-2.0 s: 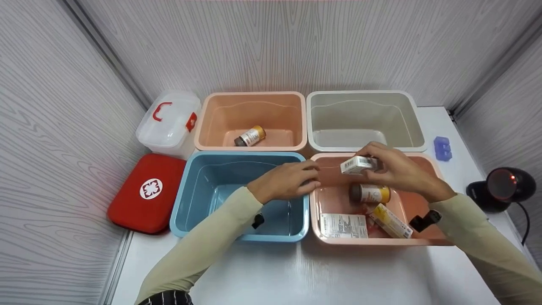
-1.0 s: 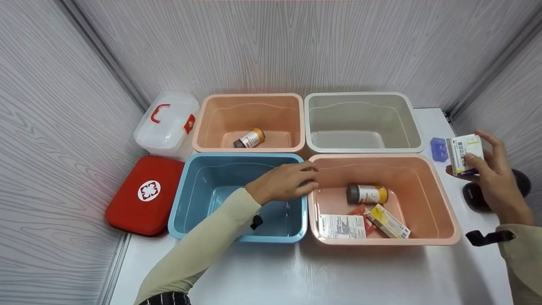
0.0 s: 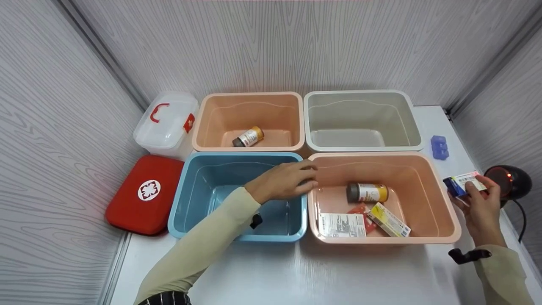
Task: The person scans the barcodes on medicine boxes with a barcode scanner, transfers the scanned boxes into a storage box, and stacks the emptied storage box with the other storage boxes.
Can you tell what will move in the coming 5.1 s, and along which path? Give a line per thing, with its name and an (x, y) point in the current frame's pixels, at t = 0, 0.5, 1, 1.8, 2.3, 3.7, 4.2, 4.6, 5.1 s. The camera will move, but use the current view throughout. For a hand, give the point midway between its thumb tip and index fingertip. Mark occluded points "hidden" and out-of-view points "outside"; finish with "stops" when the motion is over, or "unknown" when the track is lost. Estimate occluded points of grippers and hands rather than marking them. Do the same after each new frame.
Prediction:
small white and blue medicine box: (465, 184) (467, 131) (399, 116) (343, 136) stops
flat white medicine box with black print: (342, 225) (342, 225) (342, 225) (342, 225) (342, 225) (367, 160) (397, 154) (452, 142) (474, 163)
right hand: (468, 174) (468, 125) (398, 106) (348, 140) (328, 192) (368, 153) (403, 143) (467, 134) (483, 163)

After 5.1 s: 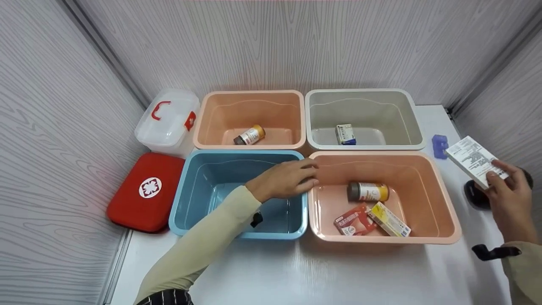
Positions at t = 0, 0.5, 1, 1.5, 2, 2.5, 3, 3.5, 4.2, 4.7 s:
flat white medicine box with black print: (476, 162) (469, 170) (470, 123) (394, 113) (371, 127) (367, 134) stops
amber pill bottle with gray cap: (368, 191) (368, 191) (368, 191) (368, 191) (368, 191) (368, 191) (364, 189) (363, 196) (359, 178) (372, 161)
right hand: (485, 162) (474, 172) (478, 123) (402, 107) (384, 113) (355, 192) (354, 186) (359, 191) (351, 175) (373, 160)

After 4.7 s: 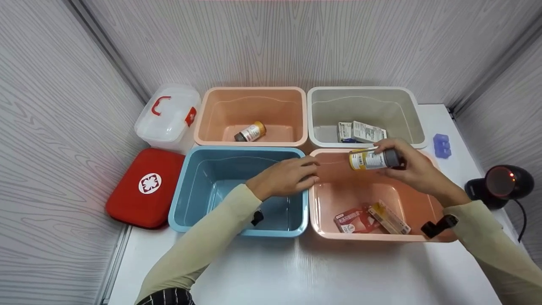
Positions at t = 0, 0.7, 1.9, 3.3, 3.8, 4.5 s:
amber pill bottle with gray cap: (374, 159) (406, 143) (489, 187) (486, 192) (487, 147) (344, 106)
right hand: (375, 158) (403, 144) (488, 183) (482, 188) (483, 143) (342, 100)

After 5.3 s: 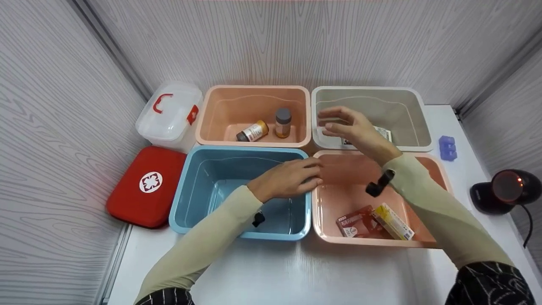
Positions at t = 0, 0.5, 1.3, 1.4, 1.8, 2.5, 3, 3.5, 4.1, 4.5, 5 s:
red medicine box: (358, 223) (358, 223) (359, 227) (360, 227) (353, 187) (384, 160) (381, 159) (411, 150) (461, 151) (476, 162) (491, 170)
right hand: (318, 115) (350, 184) (351, 217) (351, 216) (348, 180) (377, 153) (380, 152) (419, 136) (467, 151) (473, 163) (486, 165)

